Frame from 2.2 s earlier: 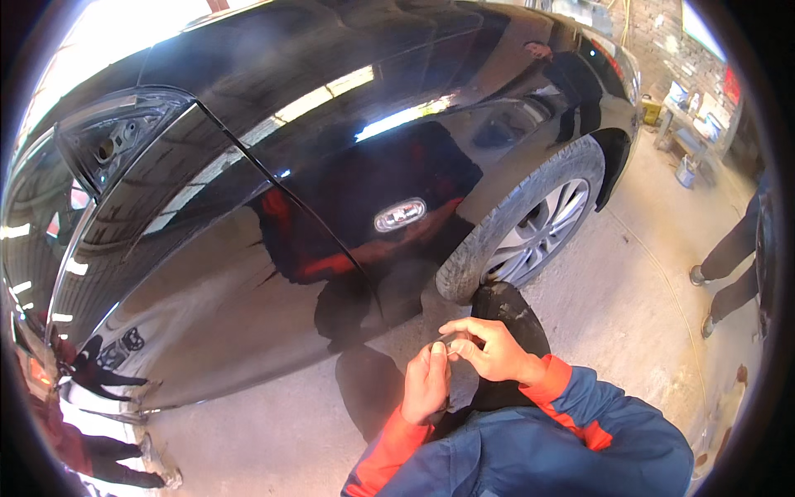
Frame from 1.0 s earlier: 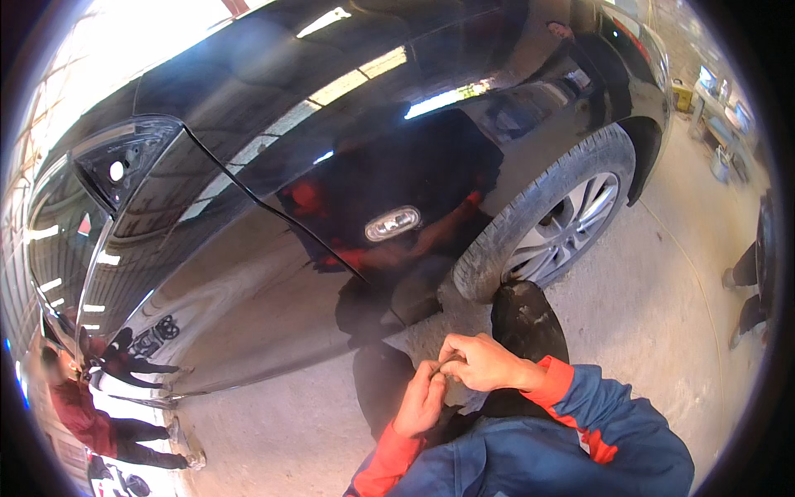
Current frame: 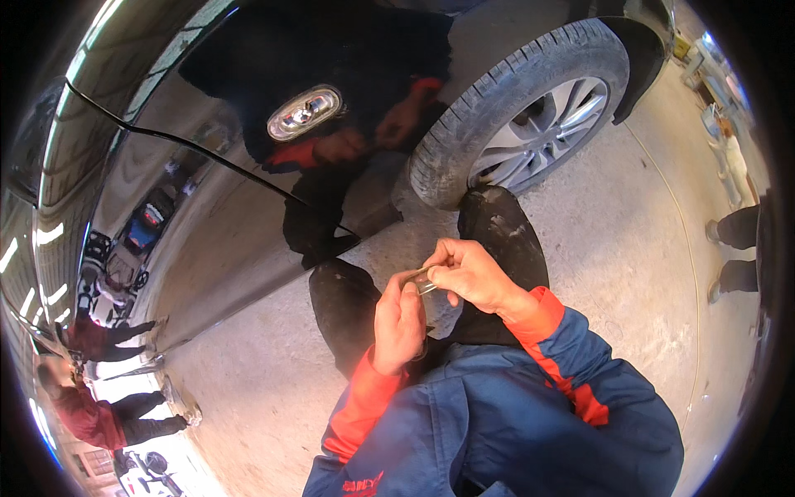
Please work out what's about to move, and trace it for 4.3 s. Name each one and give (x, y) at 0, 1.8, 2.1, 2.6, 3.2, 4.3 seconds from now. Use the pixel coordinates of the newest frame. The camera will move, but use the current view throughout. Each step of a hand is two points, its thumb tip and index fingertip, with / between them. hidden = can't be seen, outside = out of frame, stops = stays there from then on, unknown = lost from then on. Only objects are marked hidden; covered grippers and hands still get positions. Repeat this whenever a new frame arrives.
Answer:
left hand: (411, 285)/(425, 278) (411, 270)/(415, 266) (419, 276)/(427, 276) (417, 286)/(424, 284) (424, 264)/(431, 269) (415, 279)/(423, 278)
right hand: (431, 273)/(428, 273) (421, 277)/(407, 267) (433, 271)/(419, 267) (410, 276)/(419, 271) (408, 294)/(406, 282) (433, 290)/(421, 273)

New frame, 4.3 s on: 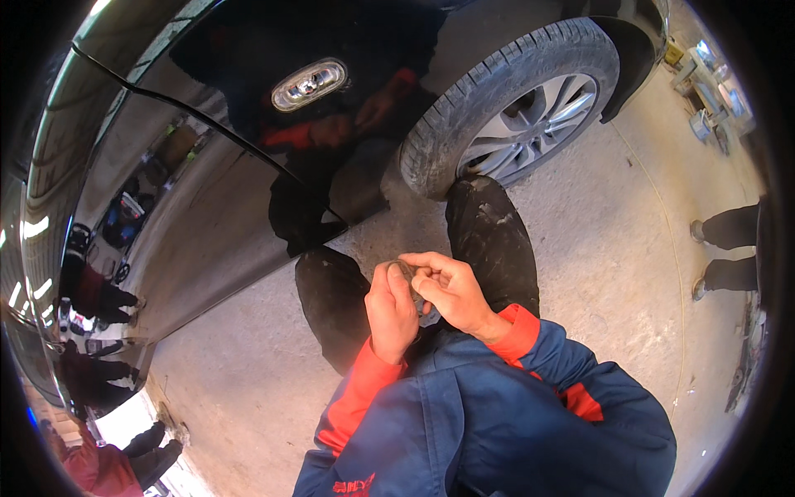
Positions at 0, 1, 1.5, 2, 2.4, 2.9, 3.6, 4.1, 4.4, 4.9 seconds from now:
left hand: (397, 267)/(405, 267) (409, 275)/(417, 274) (413, 279)/(424, 282) (418, 280)/(426, 287) (417, 279)/(424, 289) (420, 283)/(423, 288) (415, 281)/(420, 289) (417, 282)/(419, 285) (419, 280)/(416, 277) (420, 278)/(416, 277)
right hand: (415, 279)/(403, 261) (418, 270)/(417, 274) (425, 261)/(424, 265) (421, 264)/(421, 264) (418, 268)/(416, 264) (421, 269)/(424, 271) (419, 268)/(417, 268) (416, 265)/(415, 267) (419, 263)/(412, 263) (415, 271)/(405, 269)

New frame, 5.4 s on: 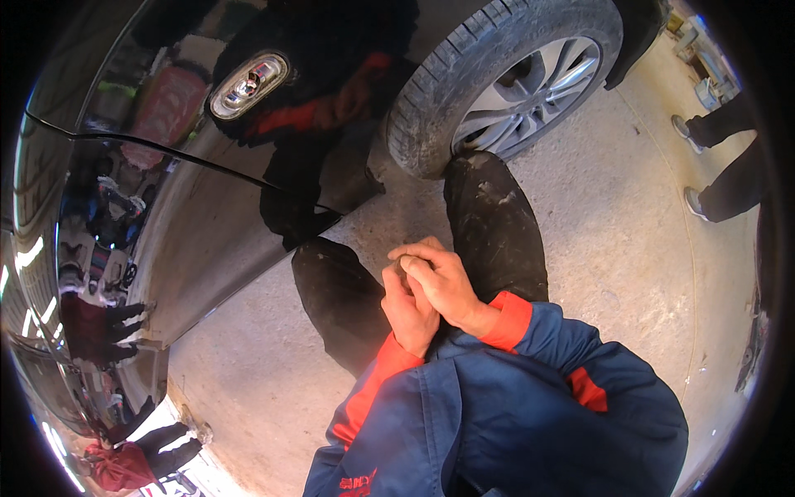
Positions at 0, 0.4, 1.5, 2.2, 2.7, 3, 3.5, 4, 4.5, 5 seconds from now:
left hand: (420, 267)/(411, 262) (415, 266)/(407, 260) (390, 260)/(391, 253) (396, 263)/(402, 258) (386, 265)/(398, 259) (402, 268)/(404, 263) (391, 266)/(406, 259) (406, 269)/(411, 265) stops
right hand: (407, 262)/(394, 259) (404, 264)/(394, 260) (410, 262)/(399, 262) (412, 262)/(417, 267) (411, 267)/(416, 270) (411, 268)/(414, 270) (411, 262)/(413, 264) (411, 262)/(410, 260) (418, 250)/(407, 251) (421, 254)/(405, 251)

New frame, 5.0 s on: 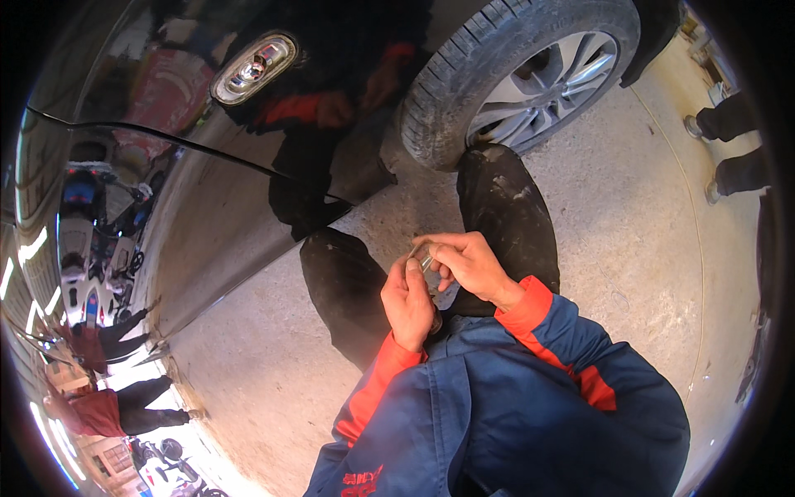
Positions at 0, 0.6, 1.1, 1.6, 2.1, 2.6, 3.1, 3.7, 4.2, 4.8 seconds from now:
left hand: (411, 261)/(420, 253) (418, 267)/(423, 260) (424, 266)/(427, 265) (434, 265)/(430, 265) (430, 264)/(427, 257) (430, 264)/(429, 262) (426, 264)/(428, 258) (418, 262)/(425, 261) (421, 261)/(427, 259) (429, 264)/(426, 260)
right hand: (433, 248)/(416, 244) (424, 255)/(414, 250) (430, 248)/(418, 252) (433, 249)/(419, 255) (428, 253)/(413, 256) (425, 257)/(413, 259) (421, 256)/(408, 258) (428, 255)/(408, 255) (421, 257)/(411, 250) (420, 263)/(412, 255)

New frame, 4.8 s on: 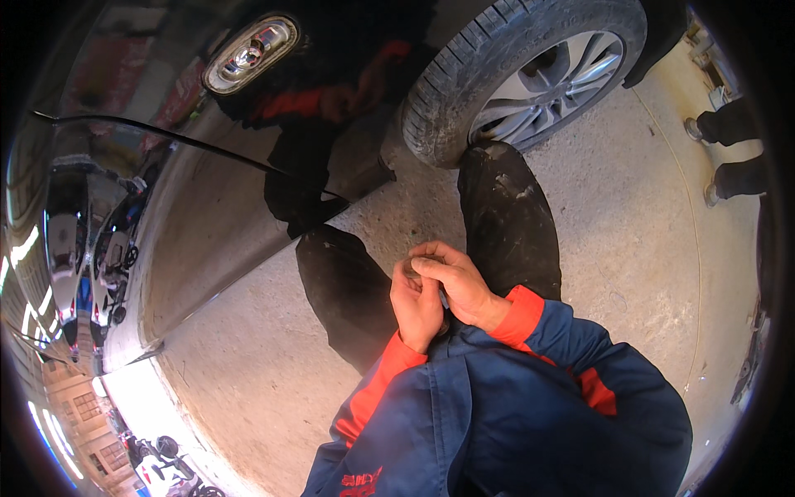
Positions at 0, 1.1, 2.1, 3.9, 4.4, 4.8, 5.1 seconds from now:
clear oval side marker lens: (414, 267) (413, 266) (424, 271) (400, 251) (410, 261) (416, 266) (421, 268)
left hand: (429, 263)/(426, 260) (421, 264)/(424, 262) (420, 279)/(415, 273) (392, 254)/(395, 262) (392, 262)/(400, 272) (401, 266)/(408, 277) (408, 267)/(413, 278)
right hand: (420, 262)/(412, 255) (425, 259)/(411, 256) (421, 280)/(421, 265) (407, 260)/(395, 235) (342, 92)/(288, 25) (336, 38)/(301, 13) (326, 30)/(304, 14)

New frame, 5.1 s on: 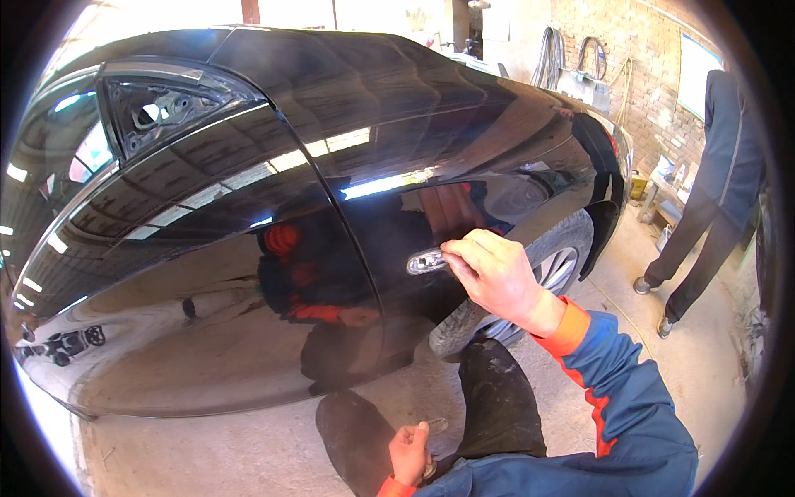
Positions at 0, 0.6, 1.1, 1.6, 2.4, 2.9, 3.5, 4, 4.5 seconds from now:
clear oval side marker lens: (434, 426) (431, 426) (429, 427) (430, 428) (435, 427) (440, 428) (442, 432) (423, 384) (425, 271)
left hand: (423, 425)/(425, 435) (422, 424)/(423, 435) (420, 425)/(422, 435) (422, 426)/(424, 435) (426, 425)/(429, 434) (432, 426)/(434, 436) (431, 428)/(433, 438) (411, 393)/(413, 394) (415, 283)/(402, 283)
right hand: (452, 258)/(452, 249) (449, 251)/(455, 250) (447, 260)/(452, 254) (448, 260)/(444, 253) (429, 274)/(428, 254) (428, 272)/(428, 255) (426, 269)/(427, 263) (434, 389)/(432, 370) (441, 282)/(449, 261)

